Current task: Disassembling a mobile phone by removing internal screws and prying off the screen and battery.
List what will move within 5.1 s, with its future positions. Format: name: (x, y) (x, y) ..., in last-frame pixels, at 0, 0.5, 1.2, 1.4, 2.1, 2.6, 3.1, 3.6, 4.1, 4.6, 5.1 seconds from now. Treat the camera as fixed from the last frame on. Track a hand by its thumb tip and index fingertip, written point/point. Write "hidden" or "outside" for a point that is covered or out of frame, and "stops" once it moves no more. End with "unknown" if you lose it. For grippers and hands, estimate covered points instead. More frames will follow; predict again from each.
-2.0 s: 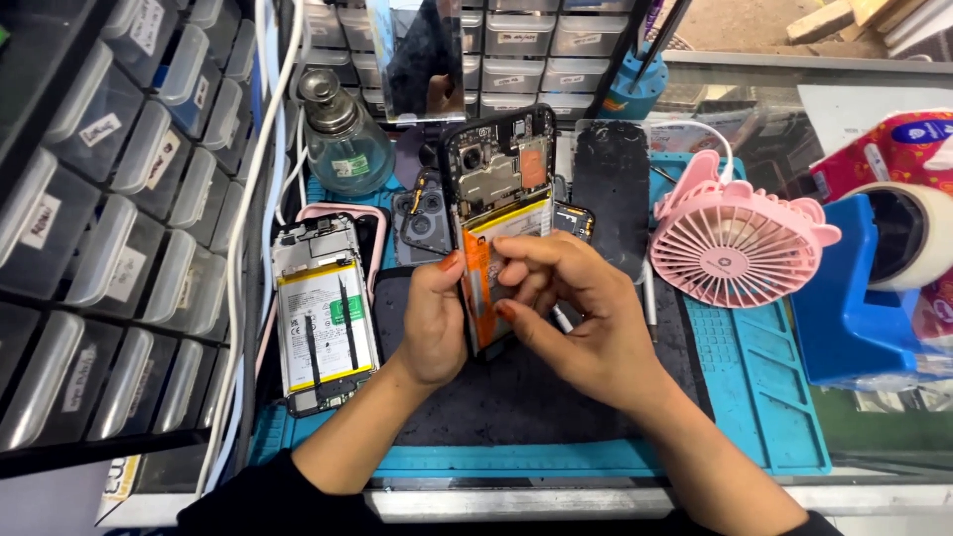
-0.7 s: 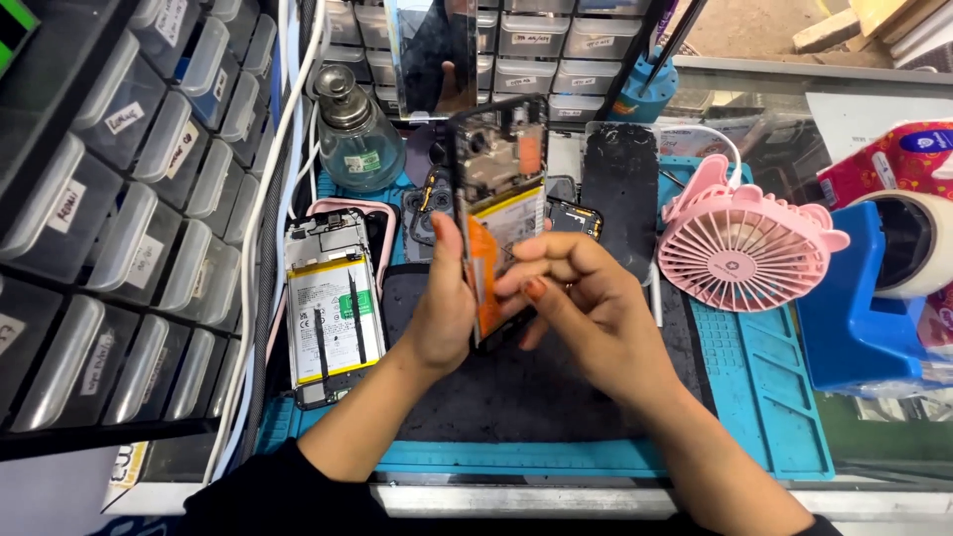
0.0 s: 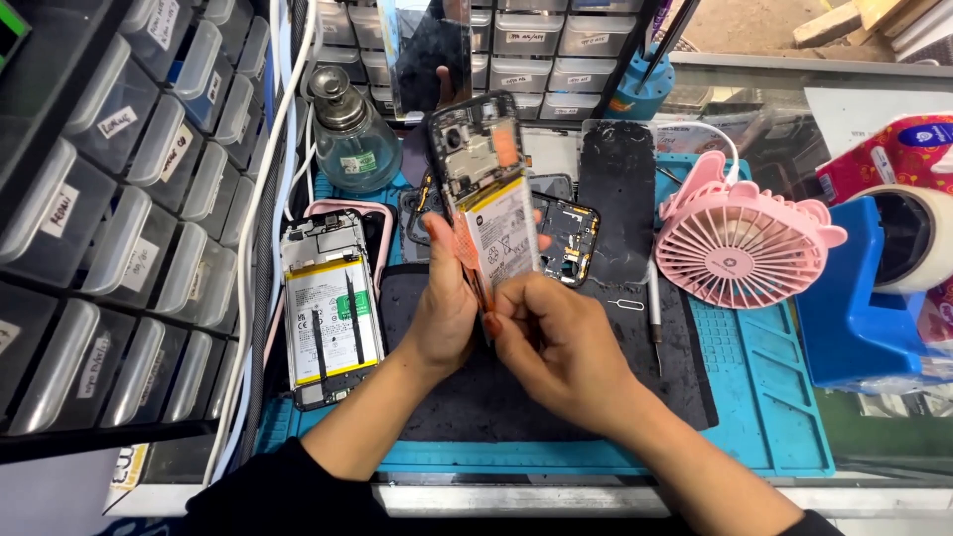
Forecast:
opened phone with shattered screen: (488, 208) (475, 259) (483, 266) (491, 267) (507, 265) (523, 278) (530, 281) (510, 276) (476, 263) (493, 289) (418, 232)
white battery with yellow edge and orange pull tab: (502, 243) (480, 281) (492, 281) (497, 281) (512, 287) (519, 302) (526, 318) (509, 324) (567, 281) (581, 319) (564, 359)
small black speaker module: hidden hidden hidden hidden hidden hidden hidden hidden (471, 367) (492, 405) (462, 352)
left hand: (421, 211)/(522, 204) (384, 251)/(479, 170) (479, 287)/(522, 216) (494, 308)/(514, 213) (523, 304)/(500, 178) (525, 330)/(532, 187) (505, 271)/(545, 188) (508, 268)/(546, 184) (430, 197)/(522, 199) (445, 208)/(542, 221) (327, 177)/(463, 152)
right hand: (490, 320)/(498, 326) (485, 346)/(497, 355) (486, 319)/(513, 272) (501, 327)/(525, 267) (527, 335)/(524, 275) (531, 331)/(534, 283) (524, 330)/(536, 292) (526, 324)/(522, 279) (562, 259)/(605, 184) (628, 268)/(603, 221) (558, 315)/(534, 264)

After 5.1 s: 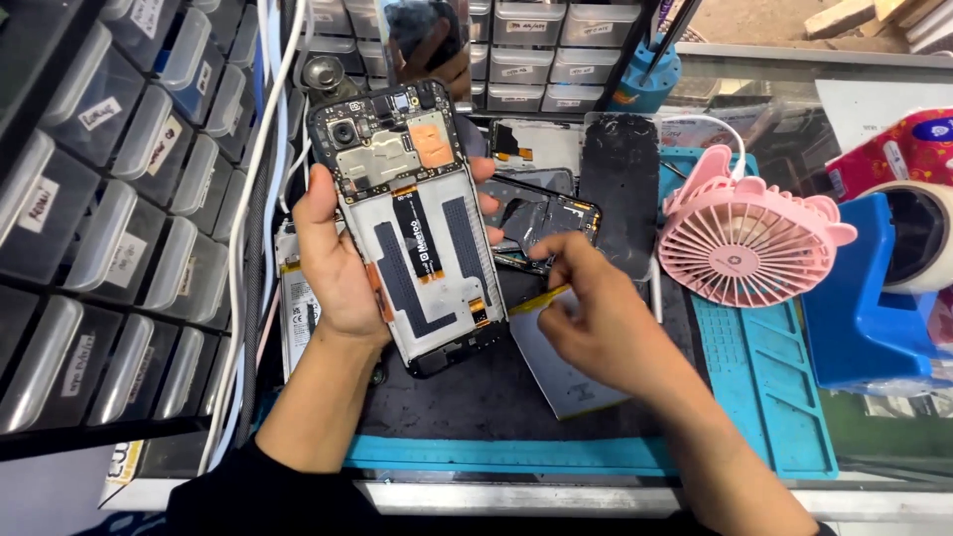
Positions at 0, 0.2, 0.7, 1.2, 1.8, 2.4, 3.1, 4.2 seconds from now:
white battery with yellow edge and orange pull tab: (563, 357) (552, 352) (527, 375) stops
small black speaker module: (457, 351) (457, 356) (450, 354) (458, 346) (478, 366) (543, 212) (521, 229) (521, 229)
left hand: (318, 172)/(459, 146) (324, 175)/(470, 156) (320, 171)/(461, 148) (330, 162)/(441, 132) (324, 178)/(446, 147) (317, 163)/(429, 121) (342, 173)/(453, 148) (353, 177)/(461, 157)
right hand: (558, 313)/(533, 261) (533, 317)/(520, 277) (493, 323)/(485, 317) (490, 332)/(485, 317) (500, 332)/(508, 332) (556, 244)/(553, 217) (494, 310)/(491, 308) (495, 314)/(494, 317)

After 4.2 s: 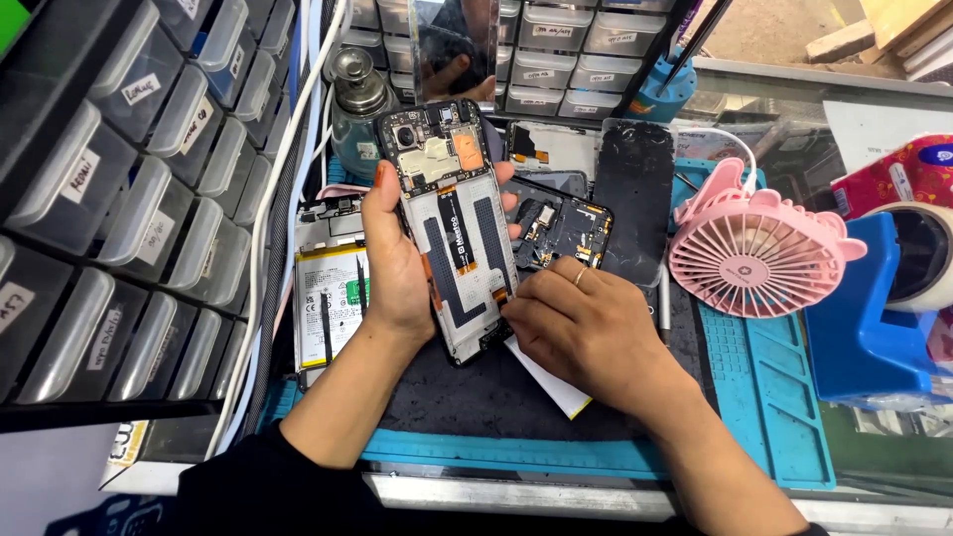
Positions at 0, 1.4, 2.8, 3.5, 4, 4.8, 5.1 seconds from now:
opened phone with shattered screen: (451, 231) (479, 252) (489, 260) (509, 285) (520, 298) (453, 239) (454, 238)
left hand: (383, 167)/(487, 153) (426, 167)/(526, 183) (440, 171)/(546, 195) (486, 206)/(543, 245) (519, 244)/(502, 282) (378, 170)/(478, 153) (376, 192)/(487, 168)
right hand: (512, 310)/(511, 313) (507, 337)/(521, 338) (697, 517)/(662, 470) (561, 262)/(568, 256) (549, 267)/(562, 268) (535, 301)/(554, 288) (456, 367)/(492, 273)

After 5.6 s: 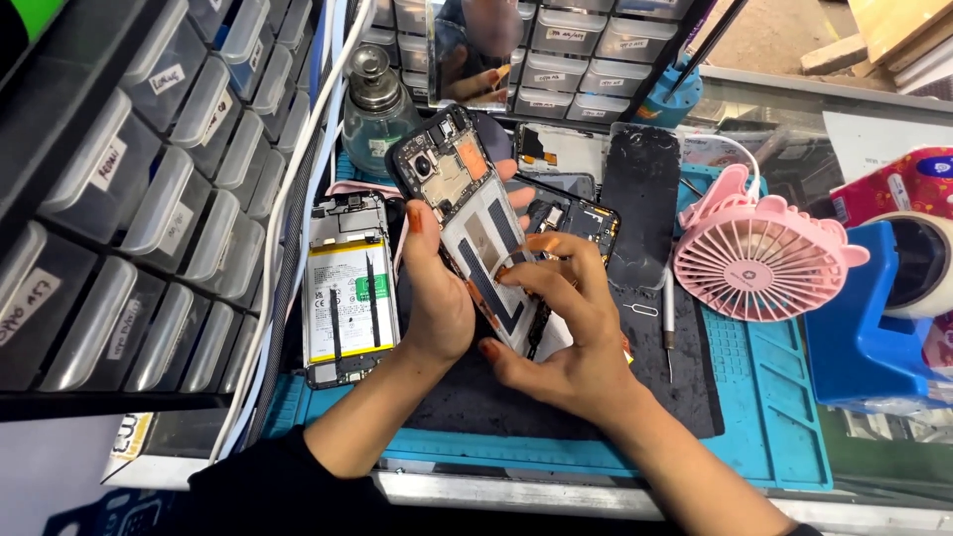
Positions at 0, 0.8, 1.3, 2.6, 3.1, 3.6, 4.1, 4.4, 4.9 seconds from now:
opened phone with shattered screen: (474, 235) (505, 207) (501, 222) (517, 217) (466, 195) (468, 198) (484, 199) (528, 219) (550, 273)
white battery with yellow edge and orange pull tab: (563, 342) (563, 342) (563, 342) (563, 342) (554, 340) (642, 227) (607, 202) stops
scratched black plastic sheet: (640, 203) (640, 203) (637, 197) (750, 104) (579, 441) (612, 316) (603, 259) (702, 181) (866, 116)
left hand: (407, 206)/(501, 168) (513, 232)/(466, 139) (547, 254)/(447, 129) (566, 267)/(461, 129) (533, 229)/(396, 113) (531, 228)/(395, 111) (538, 240)/(416, 112) (565, 278)/(484, 138) (574, 324)/(575, 198)
right hand: (483, 340)/(505, 278) (540, 307)/(528, 263) (624, 271)/(669, 262) (748, 213)/(759, 191) (568, 392)/(596, 329) (652, 249)/(640, 241) (641, 216)/(631, 216) (757, 248)/(751, 177) (714, 222)/(814, 139)

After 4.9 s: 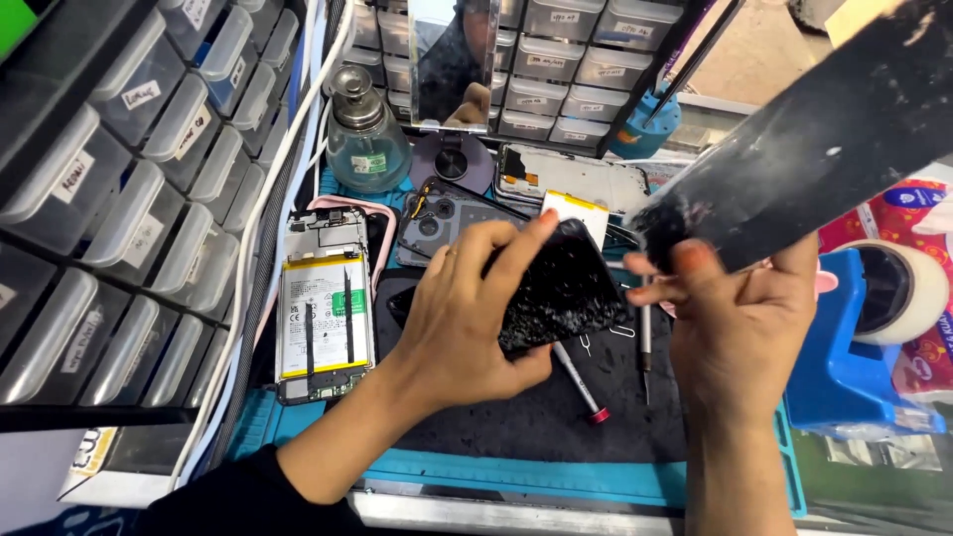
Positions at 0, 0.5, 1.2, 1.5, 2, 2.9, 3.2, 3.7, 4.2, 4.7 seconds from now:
opened phone with shattered screen: (521, 290) (505, 298) (510, 302) (510, 302) (504, 306) (527, 286) (527, 279) (530, 282) (533, 286) (535, 289)
scratched black plastic sheet: (812, 149) (801, 249) (805, 218) (806, 233) (803, 257) (825, 241) (809, 266) (813, 296) (821, 335) (820, 345)
left hand: (545, 342)/(545, 218) (523, 337)/(576, 245) (529, 341)/(578, 252) (529, 338)/(576, 250) (531, 340)/(566, 250) (555, 321)/(521, 213) (551, 318)/(497, 204) (574, 327)/(487, 219) (578, 327)/(490, 224) (576, 328)/(492, 226)
right hand: (680, 245)/(774, 168) (633, 269)/(650, 258) (631, 273)/(662, 277) (630, 275)/(648, 287) (619, 278)/(654, 279) (677, 261)/(710, 245) (645, 288)/(711, 238) (640, 295)/(676, 287) (640, 295)/(718, 284) (640, 292)/(721, 273)

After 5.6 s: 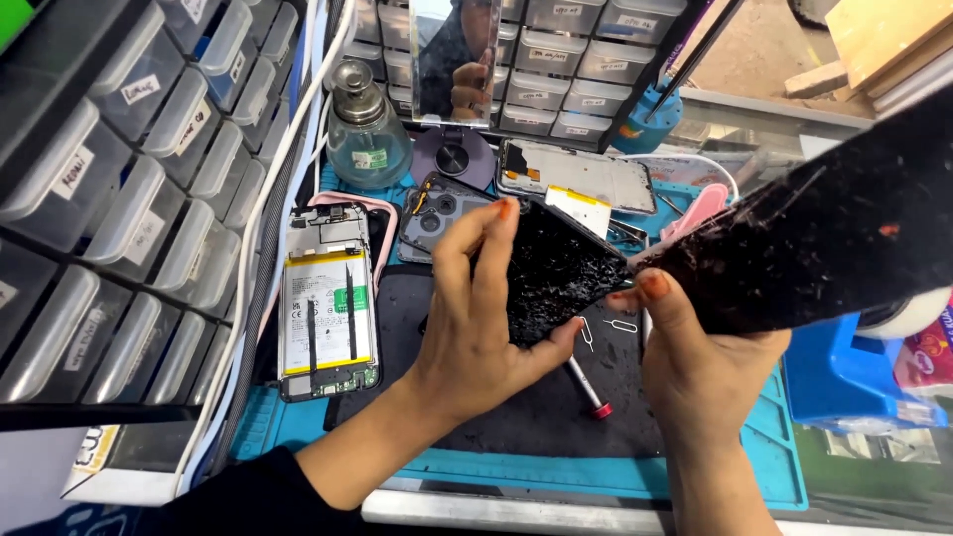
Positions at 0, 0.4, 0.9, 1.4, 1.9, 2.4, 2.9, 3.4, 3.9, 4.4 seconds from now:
opened phone with shattered screen: (543, 278) (517, 261) (479, 268) (453, 228) (442, 219) (442, 219) (450, 216) (435, 225) (411, 219) (399, 213)
scratched black plastic sheet: (819, 231) (803, 218) (764, 185) (724, 192) (726, 195) (730, 208) (670, 191) (693, 195) (588, 245) (583, 239)
left hand: (581, 313)/(508, 213) (567, 292)/(536, 205) (502, 252)/(497, 192) (429, 201)/(416, 168) (425, 202)/(400, 161) (421, 197)/(399, 159) (417, 203)/(402, 160) (352, 174)/(446, 141) (338, 188)/(434, 172) (340, 201)/(430, 169)
right hand: (644, 271)/(680, 260) (623, 274)/(669, 232) (597, 257)/(601, 245) (543, 297)/(559, 279) (548, 300)/(562, 284) (554, 292)/(575, 272) (544, 279)/(559, 260) (533, 294)/(550, 276) (478, 347)/(487, 333) (475, 347)/(485, 335)

